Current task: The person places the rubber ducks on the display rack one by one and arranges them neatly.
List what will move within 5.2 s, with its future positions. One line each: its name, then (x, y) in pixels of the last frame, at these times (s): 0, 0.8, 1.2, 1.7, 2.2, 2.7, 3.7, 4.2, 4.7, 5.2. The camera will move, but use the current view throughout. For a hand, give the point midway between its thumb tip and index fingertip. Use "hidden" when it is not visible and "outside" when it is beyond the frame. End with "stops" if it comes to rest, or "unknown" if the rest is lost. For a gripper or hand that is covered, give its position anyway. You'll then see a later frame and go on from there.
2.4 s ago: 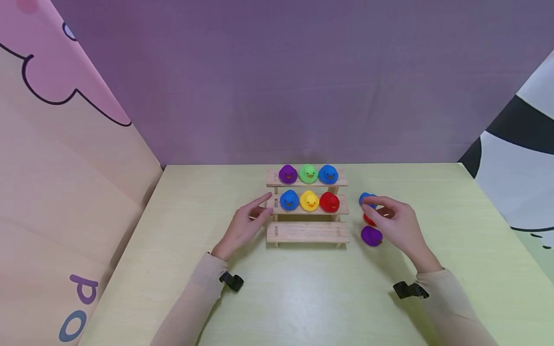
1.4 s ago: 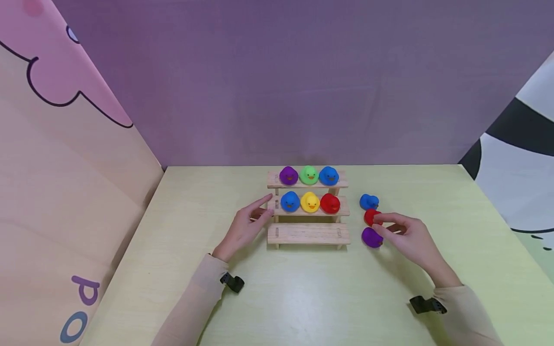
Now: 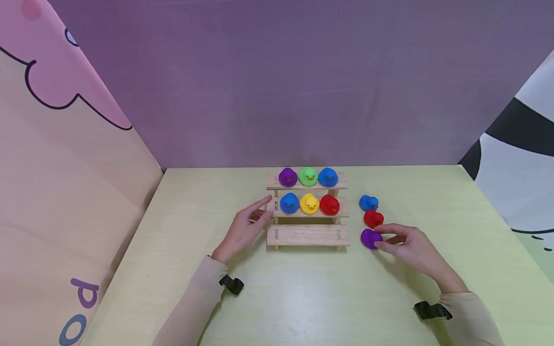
purple rubber duck: (371, 238) (370, 239) (370, 238) (371, 236) (371, 235) (367, 235) (355, 234) (349, 235) (339, 235) (327, 233)
right hand: (380, 236) (381, 237) (381, 235) (382, 232) (382, 232) (380, 233) (368, 232) (361, 232) (351, 232) (339, 232)

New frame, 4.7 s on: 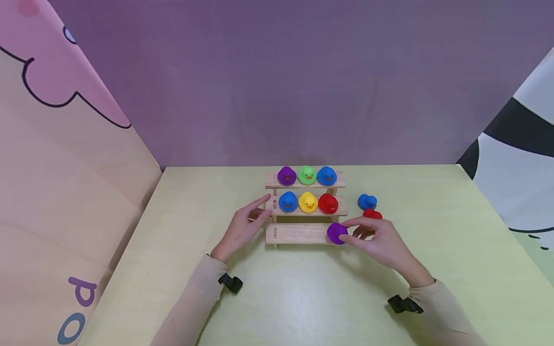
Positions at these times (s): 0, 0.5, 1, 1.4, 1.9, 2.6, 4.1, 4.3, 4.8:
purple rubber duck: (338, 234) (325, 232) (314, 233) (306, 233) (300, 233) (294, 233) stops
right hand: (349, 231) (337, 230) (327, 230) (318, 231) (312, 231) (305, 230) (303, 229) (307, 230) (325, 231)

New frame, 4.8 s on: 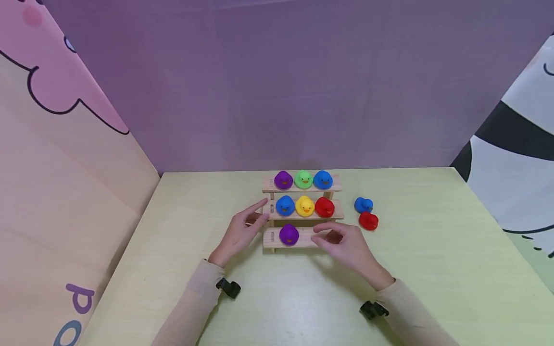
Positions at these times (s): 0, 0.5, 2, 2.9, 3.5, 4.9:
red rubber duck: (369, 221) (369, 221) (368, 220) (365, 224) (359, 225) (323, 235)
right hand: (322, 234) (350, 223) (376, 216) (374, 218) (368, 220) (332, 232)

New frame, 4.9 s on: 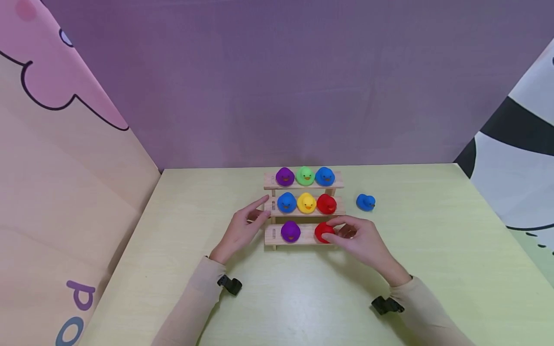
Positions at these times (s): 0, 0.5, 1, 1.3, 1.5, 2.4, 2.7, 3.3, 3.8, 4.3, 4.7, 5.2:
red rubber duck: (325, 233) (316, 232) (311, 232) stops
right hand: (334, 229) (326, 229) (321, 230) (320, 229) (319, 229) (329, 226) (340, 221) (374, 199) (383, 193) (379, 195) stops

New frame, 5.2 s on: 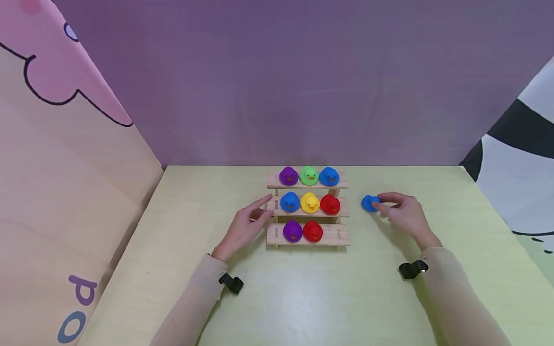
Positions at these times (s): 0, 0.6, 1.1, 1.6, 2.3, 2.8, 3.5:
blue rubber duck: (370, 204) (373, 204) (369, 209) (365, 215) (356, 226) (340, 232) (332, 232)
right hand: (381, 199) (382, 200) (379, 204) (376, 211) (368, 222) (351, 228) (341, 230)

